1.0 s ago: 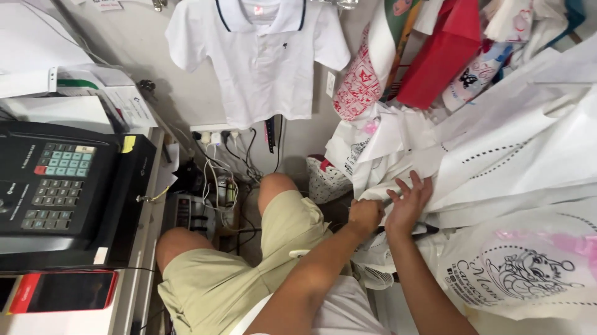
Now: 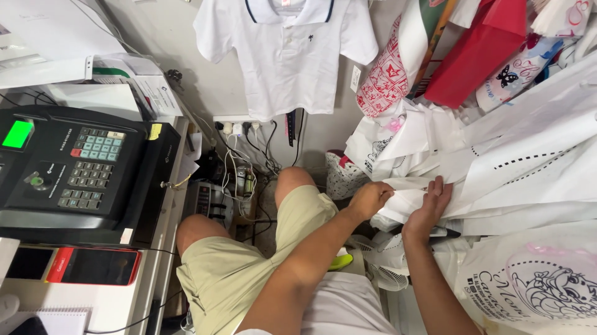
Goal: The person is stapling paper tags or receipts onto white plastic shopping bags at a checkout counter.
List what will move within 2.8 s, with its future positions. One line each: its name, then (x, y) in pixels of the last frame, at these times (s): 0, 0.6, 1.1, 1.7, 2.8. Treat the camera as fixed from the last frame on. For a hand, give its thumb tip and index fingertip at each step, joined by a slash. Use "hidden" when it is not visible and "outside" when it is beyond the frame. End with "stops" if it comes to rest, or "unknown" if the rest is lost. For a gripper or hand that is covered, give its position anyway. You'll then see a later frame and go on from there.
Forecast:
small white plastic shopping bag: (406, 197) (392, 162) (312, 131) (254, 201) (247, 233)
left hand: (391, 191)/(393, 192) (355, 157)/(354, 158) (286, 166)/(287, 169) (271, 245)/(265, 246) outside
right hand: (440, 187)/(451, 182) (436, 186)/(451, 182) (387, 187)/(397, 176) (238, 175)/(235, 175) (224, 210)/(236, 217)

